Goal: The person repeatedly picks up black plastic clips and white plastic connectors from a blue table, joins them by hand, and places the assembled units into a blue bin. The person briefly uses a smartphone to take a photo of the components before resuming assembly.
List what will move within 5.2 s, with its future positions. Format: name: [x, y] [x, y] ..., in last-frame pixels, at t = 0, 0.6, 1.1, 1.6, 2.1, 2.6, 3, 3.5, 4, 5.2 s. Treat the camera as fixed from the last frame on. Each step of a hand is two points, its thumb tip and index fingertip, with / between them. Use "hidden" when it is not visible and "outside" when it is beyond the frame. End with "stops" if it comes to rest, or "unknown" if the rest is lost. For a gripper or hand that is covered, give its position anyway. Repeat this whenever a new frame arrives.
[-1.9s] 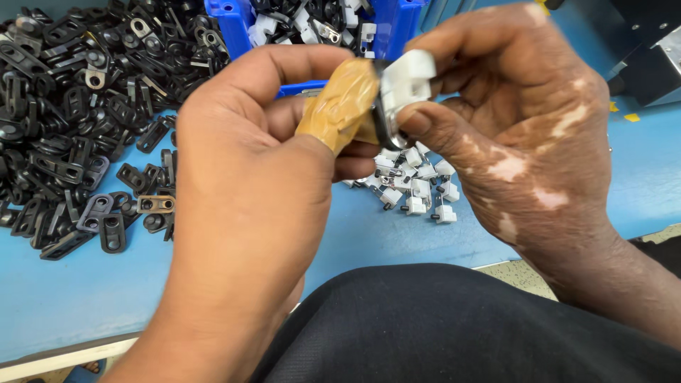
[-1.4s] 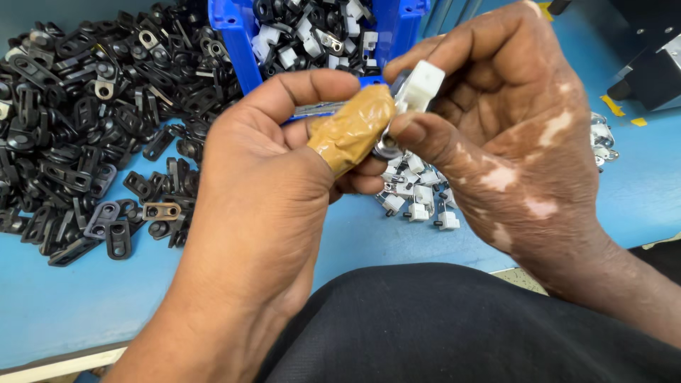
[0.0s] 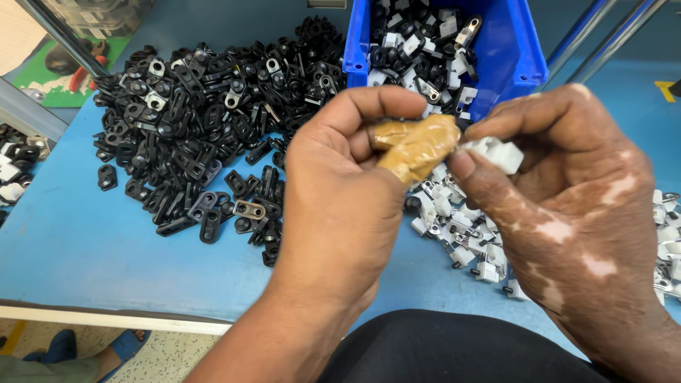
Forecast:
white connector with metal tab: [492, 156] [445, 193] [506, 184] [491, 264] hidden hidden hidden hidden hidden hidden
black plastic clip: hidden hidden hidden hidden hidden [454, 201] [456, 168] [493, 187] [439, 205] [413, 134]
white connector with metal tab: hidden hidden hidden hidden hidden [495, 184] [507, 174] [501, 143] [478, 173] [452, 125]
left hand: [422, 153]/[415, 112] [432, 146]/[431, 96] [458, 184]/[463, 114] [382, 197]/[394, 178] [404, 207]/[410, 190] [433, 187]/[447, 177] [437, 171]/[460, 179] [485, 177]/[490, 130] [429, 174]/[435, 146] [387, 139]/[379, 100]
right hand: [454, 150]/[485, 119] [426, 222]/[478, 149] [477, 232]/[552, 177] [506, 242]/[483, 201] [428, 234]/[439, 206] [491, 201]/[495, 176] [509, 197]/[515, 161] [504, 170]/[499, 133] [474, 204]/[505, 150] [414, 135]/[441, 110]

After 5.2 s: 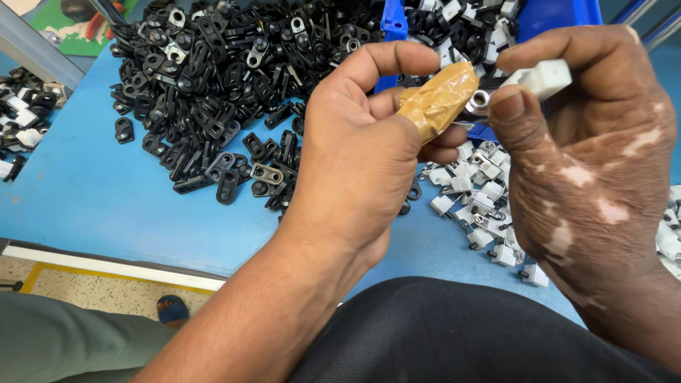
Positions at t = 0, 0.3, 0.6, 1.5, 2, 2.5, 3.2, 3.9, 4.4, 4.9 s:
black plastic clip: [479, 94] [495, 93] [510, 92] [560, 89] [606, 134] [634, 126] [519, 109] hidden hidden hidden
white connector with metal tab: [532, 83] [548, 85] [534, 77] [544, 141] [614, 163] [623, 175] [535, 130] hidden hidden hidden
white connector with metal tab: hidden hidden hidden hidden hidden hidden hidden hidden [521, 206] [646, 223]
left hand: [445, 99]/[438, 55] [442, 100]/[444, 52] [456, 51]/outside [498, 107]/[510, 71] [541, 164]/[569, 104] [541, 153]/[553, 119] [459, 130]/[474, 44] [416, 174]/[405, 161] [437, 198]/[440, 181] [596, 245]/[612, 213]
right hand: [487, 91]/[517, 67] [478, 81]/[508, 66] [491, 79]/[514, 41] [495, 168]/[573, 123] [563, 203]/[656, 150] [570, 207]/[640, 157] [496, 169]/[564, 123] [445, 179]/[437, 175] [518, 216]/[514, 203] [642, 241]/[633, 209]

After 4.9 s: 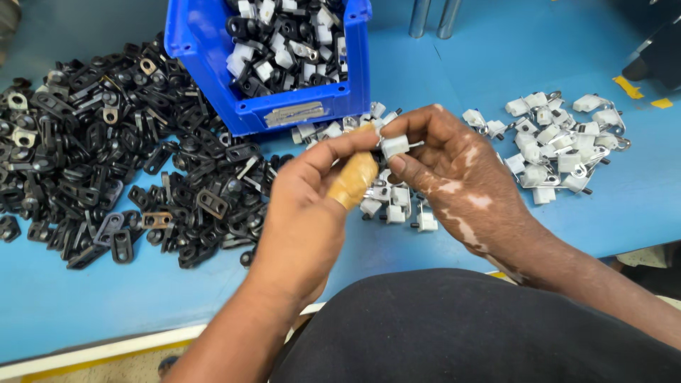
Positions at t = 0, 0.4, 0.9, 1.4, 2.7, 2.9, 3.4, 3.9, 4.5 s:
black plastic clip: hidden [396, 192] [257, 199] [193, 208] [179, 162] [170, 132] [145, 57] [170, 40] [110, 60]
white connector with metal tab: [394, 147] [421, 175] [251, 173] [196, 165] [173, 135] [107, 138] [133, 55] [168, 35] [106, 49]
left hand: [363, 181]/[371, 148] [375, 185]/[391, 173] [218, 191]/[246, 177] [162, 190]/[178, 160] [158, 148]/[172, 134] [137, 141]/[148, 117] [146, 62]/[158, 41] [168, 60]/[174, 41] [105, 78]/[118, 63]
right hand: [390, 164]/[387, 137] [416, 195]/[417, 158] [252, 193]/[261, 157] [202, 183]/[197, 149] [171, 166]/[191, 121] [97, 168]/[121, 120] [119, 71]/[146, 22] [157, 55]/[185, 10] [78, 70]/[131, 15]

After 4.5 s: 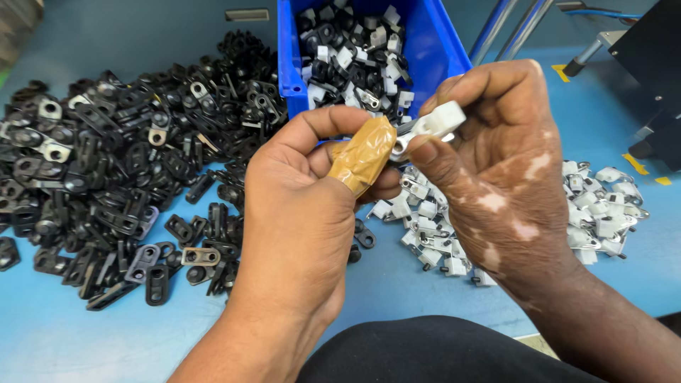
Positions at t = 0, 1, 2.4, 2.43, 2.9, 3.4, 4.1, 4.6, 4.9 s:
black plastic clip: [404, 130] hidden [421, 145] [421, 148] [427, 142] [436, 159] [391, 186] [390, 182] [406, 178]
white connector with metal tab: [434, 126] [427, 164] [440, 154] [441, 154] [437, 171] [445, 191] [406, 203] [402, 198] [419, 201]
left hand: [378, 142]/[373, 125] [388, 153]/[383, 106] [386, 161]/[390, 139] [390, 164]/[391, 148] [391, 207]/[413, 182] [408, 201]/[429, 203] [373, 239]/[397, 229] [368, 193]/[383, 193] [386, 182]/[408, 189]
right hand: [419, 145]/[455, 97] [412, 186]/[432, 146] [414, 189]/[450, 128] [415, 189]/[449, 132] [415, 205]/[446, 148] [429, 220]/[450, 170] [403, 229]/[410, 196] [405, 225]/[413, 186] [417, 220]/[424, 184]

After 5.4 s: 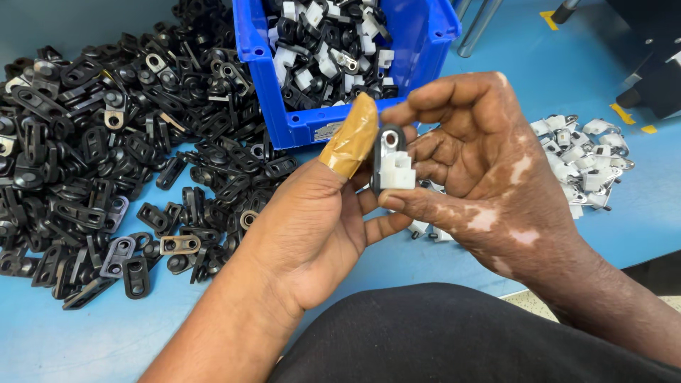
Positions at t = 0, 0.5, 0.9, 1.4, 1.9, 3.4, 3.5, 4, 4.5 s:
black plastic clip: [381, 157] [401, 141] hidden hidden hidden hidden hidden hidden hidden
white connector with metal tab: [396, 167] [414, 155] hidden hidden hidden hidden hidden hidden hidden
black plastic clip: hidden hidden hidden [334, 180] [315, 189] [339, 211] [343, 211] [385, 215] [386, 203]
white connector with metal tab: hidden hidden hidden hidden [363, 263] [422, 251] [423, 251] [409, 180] [402, 183]
left hand: [352, 121]/[397, 135] [342, 207]/[339, 195] [339, 212]/[338, 190] [324, 193]/[325, 165] [281, 182]/[297, 176] [310, 221]/[326, 182] [313, 216]/[329, 182] [353, 206]/[376, 186] [361, 182]/[381, 169]
right hand: [405, 202]/[428, 114] [427, 177]/[416, 145] [371, 200]/[375, 164] [395, 199]/[393, 174] [374, 264]/[369, 248] [425, 268]/[413, 242] [419, 264]/[413, 242] [412, 203]/[411, 161] [416, 200]/[404, 171]

